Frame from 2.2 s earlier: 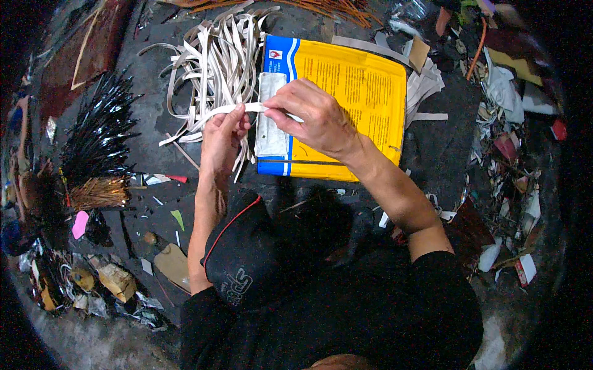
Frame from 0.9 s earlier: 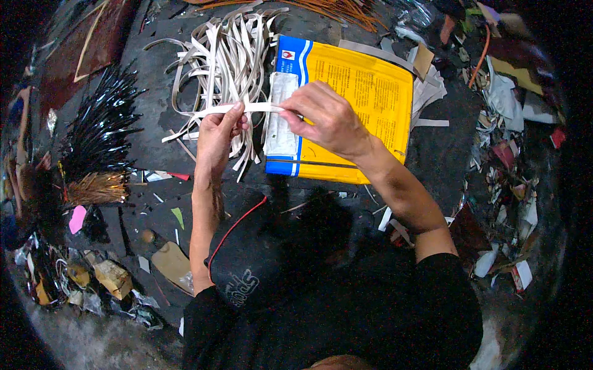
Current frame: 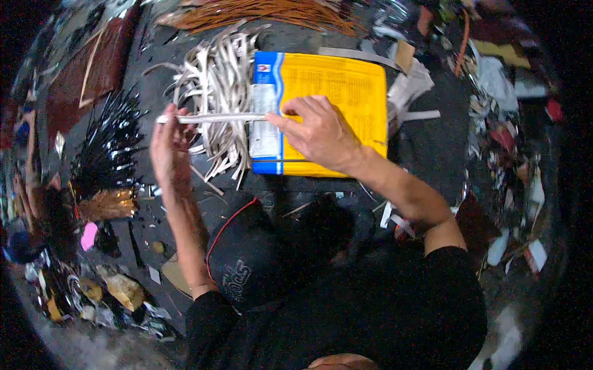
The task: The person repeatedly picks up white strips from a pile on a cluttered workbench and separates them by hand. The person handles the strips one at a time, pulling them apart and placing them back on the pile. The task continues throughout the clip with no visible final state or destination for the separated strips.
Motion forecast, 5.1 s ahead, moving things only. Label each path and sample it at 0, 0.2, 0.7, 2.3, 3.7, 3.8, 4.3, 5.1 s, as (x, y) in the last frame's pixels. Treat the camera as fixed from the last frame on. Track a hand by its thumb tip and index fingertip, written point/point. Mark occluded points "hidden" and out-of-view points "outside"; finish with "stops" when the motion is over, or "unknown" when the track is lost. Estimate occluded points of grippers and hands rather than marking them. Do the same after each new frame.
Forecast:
white strip: (202, 118) (154, 121) hidden hidden hidden hidden hidden hidden
white strip: hidden hidden (408, 187) (364, 127) (341, 122) (341, 123) (342, 120) (294, 116)
left hand: (173, 111)/(183, 105) (150, 90)/(151, 72) (197, 104)/(198, 92) (248, 112)/(245, 110) (247, 109)/(251, 114) (246, 109)/(251, 114) (228, 111)/(233, 114) (236, 109)/(240, 113)
right hand: (290, 125)/(279, 108) (407, 106)/(405, 91) (414, 196)/(417, 191) (281, 112)/(280, 100) (265, 119)/(264, 109) (266, 119)/(264, 109) (270, 117)/(268, 107) (264, 116)/(264, 108)

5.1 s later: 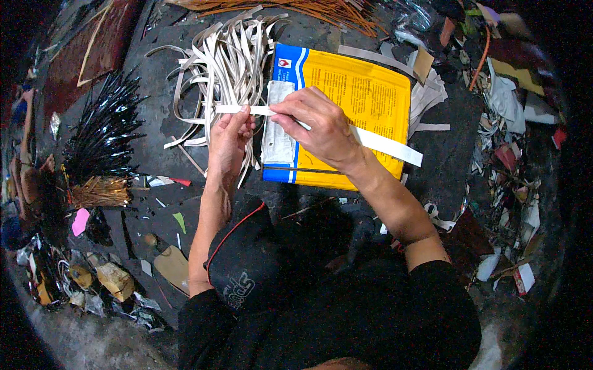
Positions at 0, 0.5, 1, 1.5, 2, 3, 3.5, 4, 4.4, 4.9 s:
white strip: (310, 124) (268, 111) (257, 113) (238, 110) (231, 113) (214, 117) (200, 107) hidden hidden hidden
white strip: hidden hidden hidden hidden hidden hidden hidden (395, 212) (391, 208) (421, 198)
left hand: (246, 108)/(250, 113) (207, 107)/(218, 108) (247, 112)/(251, 117) (223, 107)/(229, 112) (247, 110)/(253, 117) (227, 114)/(232, 121) (159, 77)/(169, 65) (190, 118)/(192, 106) (199, 108)/(201, 91) (306, 118)/(308, 99)
right hand: (279, 122)/(280, 112) (279, 120)/(277, 110) (282, 124)/(283, 114) (278, 119)/(278, 112) (283, 124)/(286, 116) (291, 123)/(290, 115) (350, 121)/(345, 102) (403, 216)/(406, 211) (394, 214)/(396, 209) (442, 178)/(438, 179)

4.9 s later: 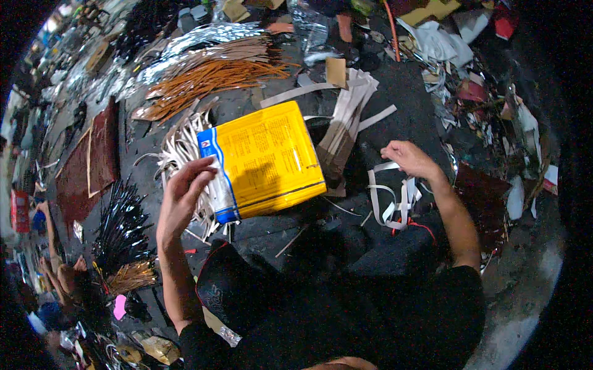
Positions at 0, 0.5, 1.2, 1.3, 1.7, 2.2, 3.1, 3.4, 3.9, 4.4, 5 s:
white strip: (373, 183) (276, 170) (249, 170) (288, 159) (280, 163) (274, 166) (274, 163) (275, 161) (263, 164) (245, 174) (216, 176)
left hand: (210, 175)/(214, 163) (220, 174)/(223, 178) (204, 183)/(198, 173) (205, 183)/(193, 168) (207, 180)/(208, 181) (206, 175)/(210, 178) (203, 182)/(207, 182) (201, 184)/(205, 185) (202, 180)/(211, 180) (203, 184)/(207, 187) (193, 181)/(202, 180)
right hand: (384, 154)/(384, 158) (299, 167)/(307, 166) (250, 167)/(247, 157) (224, 176)/(220, 166) (220, 173)/(215, 170) (223, 183)/(216, 176) (220, 182)/(218, 176) (223, 180)/(216, 174) (217, 183)/(214, 176) (221, 182)/(217, 176) (222, 178)/(215, 173)

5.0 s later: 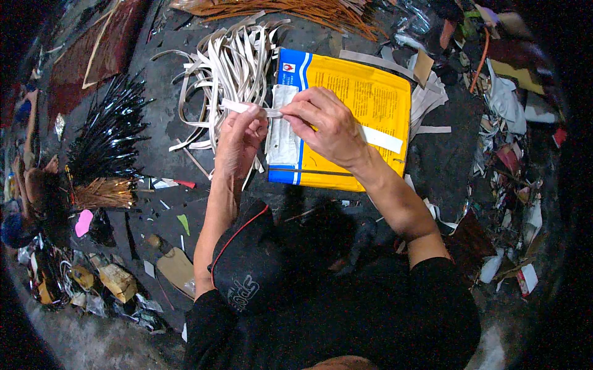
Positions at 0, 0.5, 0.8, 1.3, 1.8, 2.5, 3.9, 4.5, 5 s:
white strip: (283, 114) (291, 121) (282, 117) (271, 125) (273, 132) (276, 124) (307, 126) (285, 123) (279, 122)
left hand: (246, 106)/(256, 109) (261, 107)/(263, 107) (277, 120)/(267, 117) (274, 129)/(263, 118) (264, 128)/(255, 113) (265, 119)/(259, 117) (250, 113)/(249, 117) (265, 115)/(267, 122) (266, 114)/(269, 119)
right hand: (292, 121)/(289, 111) (291, 121)/(290, 111) (289, 118)/(286, 111) (280, 120)/(280, 116) (276, 125)/(283, 121) (283, 118)/(289, 117) (355, 125)/(360, 110) (299, 133)/(300, 122) (290, 130)/(289, 118)

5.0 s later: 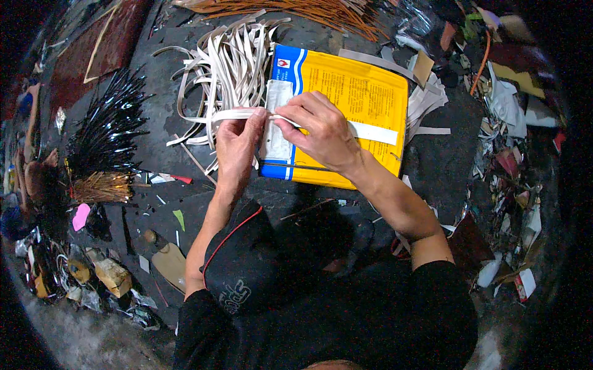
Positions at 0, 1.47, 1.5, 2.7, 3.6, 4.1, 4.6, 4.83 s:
white strip: (273, 117) (264, 118) (264, 118) (251, 116) (226, 115) (215, 119) (204, 98) hidden
left hand: (261, 109)/(264, 114) (257, 114)/(262, 117) (256, 114)/(261, 118) (247, 115)/(250, 120) (232, 115)/(234, 120) (228, 118)/(230, 121) (182, 82)/(187, 66) (182, 90)/(183, 74)
right hand: (284, 125)/(283, 113) (283, 131)/(283, 118) (283, 132)/(283, 118) (288, 130)/(285, 119) (286, 123)/(285, 116) (284, 124)/(280, 115) (335, 126)/(330, 99) (465, 130)/(466, 114)

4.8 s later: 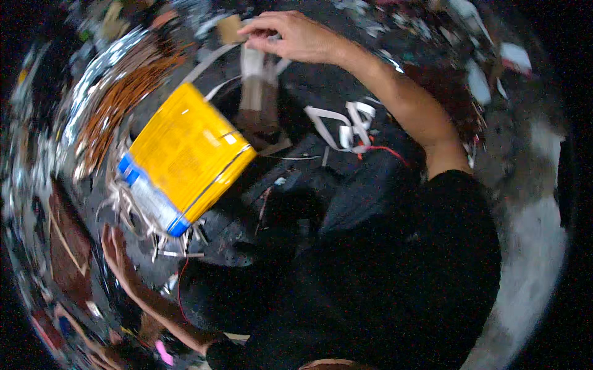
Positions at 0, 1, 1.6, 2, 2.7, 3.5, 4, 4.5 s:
white strip: hidden (325, 125) (248, 160) (200, 149) (195, 149) (193, 160) (192, 160) (197, 157)
left hand: (111, 235)/(108, 224) (296, 137)/(281, 81) (233, 176)/(230, 163) (149, 220)/(152, 213) (151, 205)/(152, 202) (148, 206)/(155, 205) (151, 205)/(156, 203) (154, 206)/(158, 204)
right hand: (253, 48)/(245, 36) (307, 110)/(308, 105) (268, 180)/(215, 117) (244, 107)/(249, 103) (156, 193)/(152, 190) (161, 204)/(153, 197) stops

